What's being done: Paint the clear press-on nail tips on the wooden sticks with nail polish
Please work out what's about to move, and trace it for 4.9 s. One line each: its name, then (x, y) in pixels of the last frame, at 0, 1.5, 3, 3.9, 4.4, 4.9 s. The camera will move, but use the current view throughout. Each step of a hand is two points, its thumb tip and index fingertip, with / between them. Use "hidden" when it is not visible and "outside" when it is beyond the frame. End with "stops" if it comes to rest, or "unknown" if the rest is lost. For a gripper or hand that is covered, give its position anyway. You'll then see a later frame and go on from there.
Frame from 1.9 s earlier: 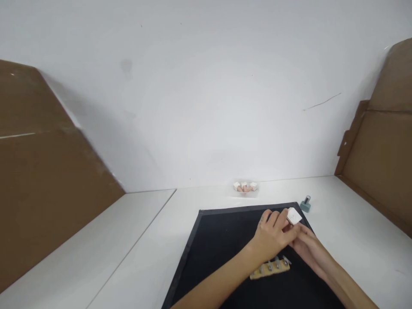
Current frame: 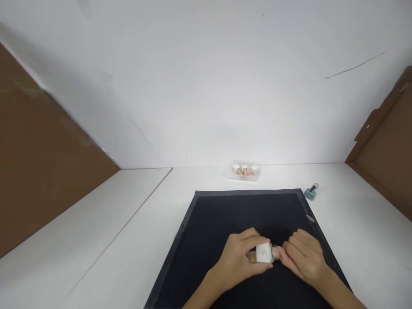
white square nail polish bottle: (264, 253) (252, 229) (253, 230) (255, 231) (248, 224) (237, 215)
pink nail polish cap with brush: (277, 252) (271, 226) (271, 227) (274, 230) (276, 227) (288, 218)
left hand: (274, 260)/(270, 243) (252, 231)/(254, 223) (252, 232)/(255, 223) (253, 235)/(258, 226) (244, 224)/(252, 220) (236, 216)/(240, 211)
right hand: (279, 242)/(282, 254) (289, 235)/(282, 230) (291, 259)/(282, 244) (282, 232)/(275, 232) (284, 230)/(280, 230) (296, 224)/(295, 224)

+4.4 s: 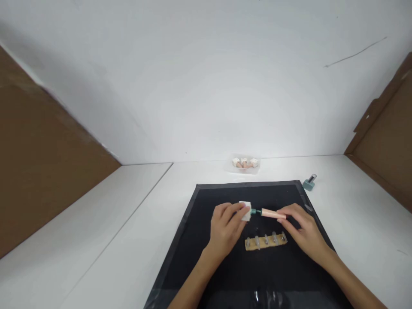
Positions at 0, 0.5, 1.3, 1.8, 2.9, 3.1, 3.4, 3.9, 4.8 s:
white square nail polish bottle: (245, 211) (235, 203) (231, 205) (231, 206) (238, 207) (242, 203) stops
pink nail polish cap with brush: (272, 214) (284, 206) (285, 208) (285, 207) (287, 206) (290, 203) (294, 206) (304, 195) (345, 168)
wooden stand with clear nail tips: (266, 242) (266, 242) (266, 242) (266, 242) (266, 242) (266, 242) (266, 242) (270, 225) (312, 217)
left hand: (241, 212)/(249, 208) (234, 204)/(238, 199) (234, 212)/(230, 197) (235, 214)/(229, 203) (240, 212)/(244, 201) (234, 218)/(237, 195) (243, 256)/(249, 236) (269, 224)/(262, 218) (293, 199)/(292, 196)
right hand: (280, 216)/(277, 217) (292, 210)/(290, 211) (294, 211)/(292, 213) (294, 210)/(292, 213) (296, 211)/(294, 212) (298, 207)/(297, 208) (302, 203)/(299, 203) (316, 187)/(309, 191) (352, 163)/(348, 163)

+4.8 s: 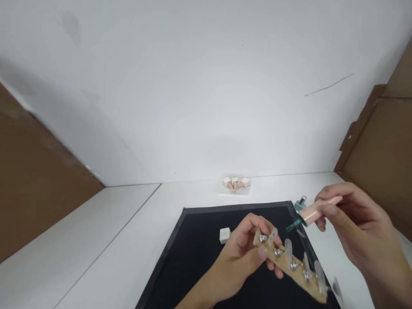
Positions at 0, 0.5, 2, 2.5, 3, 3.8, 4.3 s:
pink nail polish cap with brush: (318, 209) (317, 228) (322, 228) (316, 232) (338, 237) (348, 256) (354, 260)
wooden stand with clear nail tips: (291, 265) (291, 252) (301, 277) (306, 284) (307, 287) stops
left hand: (266, 247)/(267, 241) (277, 254)/(275, 247) (272, 262)/(269, 253) (272, 263)/(269, 253) (273, 263)/(269, 251) (269, 260)/(270, 251) (268, 263)/(272, 253)
right hand: (323, 205)/(321, 203) (312, 222)/(321, 223) (318, 226)/(329, 227) (316, 233)/(328, 241) (335, 239)/(343, 239) (342, 257)/(353, 273) (343, 265)/(348, 266)

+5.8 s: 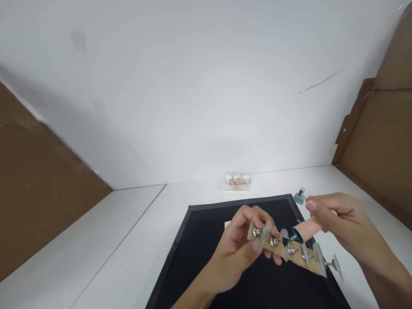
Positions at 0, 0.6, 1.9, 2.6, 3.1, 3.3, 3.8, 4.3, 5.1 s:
pink nail polish cap with brush: (311, 227) (311, 227) (331, 215) (318, 227) (317, 203) (314, 198) (309, 209) (315, 212) (316, 212)
wooden stand with clear nail tips: (289, 250) (286, 240) (284, 236) (276, 233) (276, 235) (274, 241) (268, 249) (271, 249) (275, 251)
left hand: (259, 242)/(262, 233) (265, 243)/(266, 238) (266, 240)/(265, 233) (267, 241)/(269, 235) (269, 214)/(269, 209) (266, 205)/(273, 201) (269, 202)/(276, 207) (272, 203)/(275, 209) (274, 202)/(276, 208)
right hand: (304, 201)/(315, 247) (297, 203)/(308, 252) (332, 227)/(324, 218) (314, 231)/(308, 229) (310, 198)/(311, 215) (307, 196)/(306, 199) (305, 211)/(301, 214) (308, 209)/(305, 218) (308, 210)/(304, 219)

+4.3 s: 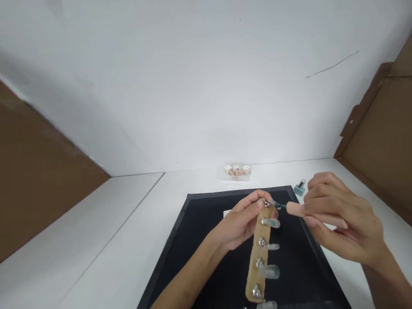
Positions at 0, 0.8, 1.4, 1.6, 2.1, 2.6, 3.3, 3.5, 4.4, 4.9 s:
wooden stand with clear nail tips: (261, 250) (265, 252) (268, 252) (269, 252) (272, 254) (271, 254) (264, 261) (265, 264) (260, 255) (260, 257)

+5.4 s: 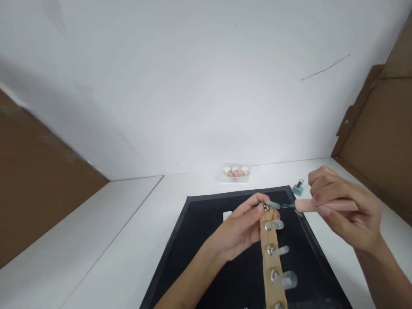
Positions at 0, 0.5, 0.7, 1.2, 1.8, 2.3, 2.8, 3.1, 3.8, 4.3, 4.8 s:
wooden stand with clear nail tips: (272, 256) (273, 258) (274, 235) (270, 228) (271, 224) (272, 225) (270, 223) (266, 222) (279, 250) (274, 255) (272, 252)
left hand: (265, 205)/(267, 207) (261, 211)/(263, 214) (260, 214)/(267, 212) (257, 222)/(268, 218) (261, 223)/(275, 220) (264, 226)/(276, 224) (261, 225)/(273, 223) (257, 223)/(270, 221) (261, 217)/(267, 215) (262, 207)/(265, 209) (263, 203)/(268, 202)
right hand: (313, 205)/(312, 215) (317, 201)/(315, 201) (322, 207)/(316, 208) (321, 210)/(318, 212) (311, 210)/(312, 215) (312, 207)/(314, 214) (317, 211)/(315, 217) (323, 212)/(318, 215) (316, 204)/(315, 207) (311, 206)/(315, 210) (309, 207)/(309, 220)

